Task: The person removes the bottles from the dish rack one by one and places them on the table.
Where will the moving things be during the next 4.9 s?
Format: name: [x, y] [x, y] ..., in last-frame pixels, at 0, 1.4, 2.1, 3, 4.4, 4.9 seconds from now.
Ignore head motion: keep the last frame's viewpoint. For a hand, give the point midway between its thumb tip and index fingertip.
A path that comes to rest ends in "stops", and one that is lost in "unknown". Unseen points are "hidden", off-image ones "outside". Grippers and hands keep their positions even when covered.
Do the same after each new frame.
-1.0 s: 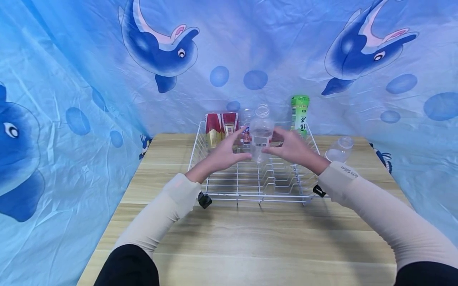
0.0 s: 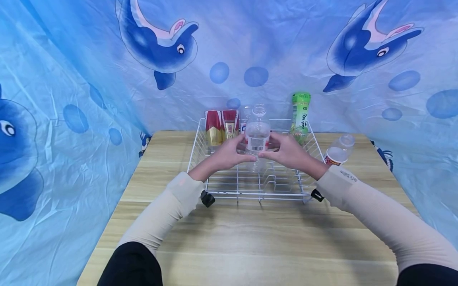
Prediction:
clear bottle with red and white label: [257, 136] [245, 138] [239, 134] [232, 132] [215, 129] [208, 126]
left hand: [251, 146] [239, 148] [234, 143] [228, 141] [210, 137] [204, 136]
right hand: [254, 145] [293, 160] [307, 168] unknown

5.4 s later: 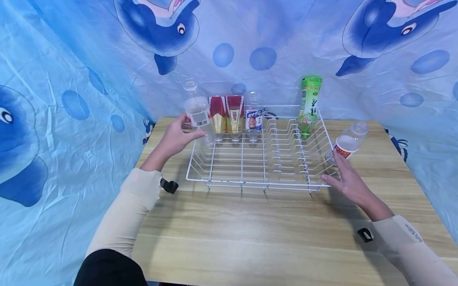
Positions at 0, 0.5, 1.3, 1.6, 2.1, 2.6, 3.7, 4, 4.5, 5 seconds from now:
clear bottle with red and white label: [200, 114] [189, 110] [178, 110] [173, 111] [172, 112] [173, 115] [177, 128] [179, 132] [180, 130] [178, 128]
left hand: [195, 123] [188, 121] [177, 121] [172, 121] [170, 122] [171, 124] [175, 134] stops

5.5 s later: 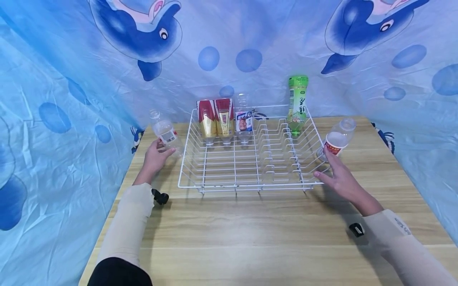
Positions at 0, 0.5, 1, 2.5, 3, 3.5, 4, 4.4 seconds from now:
clear bottle with red and white label: [166, 133] [166, 134] [156, 133] stops
left hand: [162, 143] [157, 141] [147, 134] [176, 120] [194, 114] [208, 115] [227, 110] [237, 110]

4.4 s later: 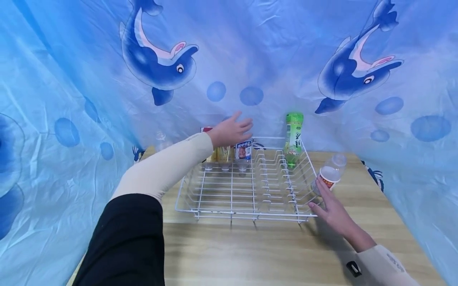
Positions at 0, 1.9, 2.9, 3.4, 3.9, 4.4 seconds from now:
clear bottle with blue portrait label: [243, 149] [249, 149] [261, 146] [262, 153] [260, 150] [264, 144]
left hand: [239, 135] [245, 142] [252, 145] [253, 154] stops
right hand: [311, 192] [311, 194] [311, 194] [300, 186] [279, 172] [267, 152]

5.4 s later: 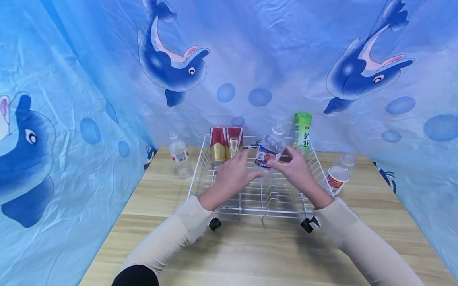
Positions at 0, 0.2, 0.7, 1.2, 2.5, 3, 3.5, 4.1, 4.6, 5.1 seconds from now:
clear bottle with blue portrait label: [268, 153] [269, 156] [268, 163] [274, 164] [310, 162] [326, 162] [353, 165] [362, 175] [356, 179] [353, 182]
left hand: [254, 161] [254, 163] [259, 160] [247, 162] [208, 173] [204, 175] stops
right hand: [268, 155] [269, 158] [267, 162] [274, 163] [313, 166] [331, 168] [358, 173] [366, 182] [360, 188] [357, 190]

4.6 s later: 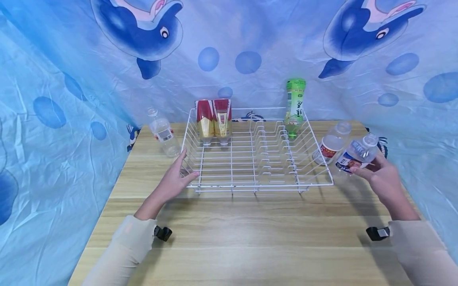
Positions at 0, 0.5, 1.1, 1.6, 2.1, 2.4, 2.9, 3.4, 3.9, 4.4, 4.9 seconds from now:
clear bottle with blue portrait label: [355, 157] [350, 160] [348, 160] [336, 166] stops
right hand: [355, 161] [351, 163] [349, 163] [369, 146] [333, 128] [293, 122] [280, 118] [290, 112] [296, 110] stops

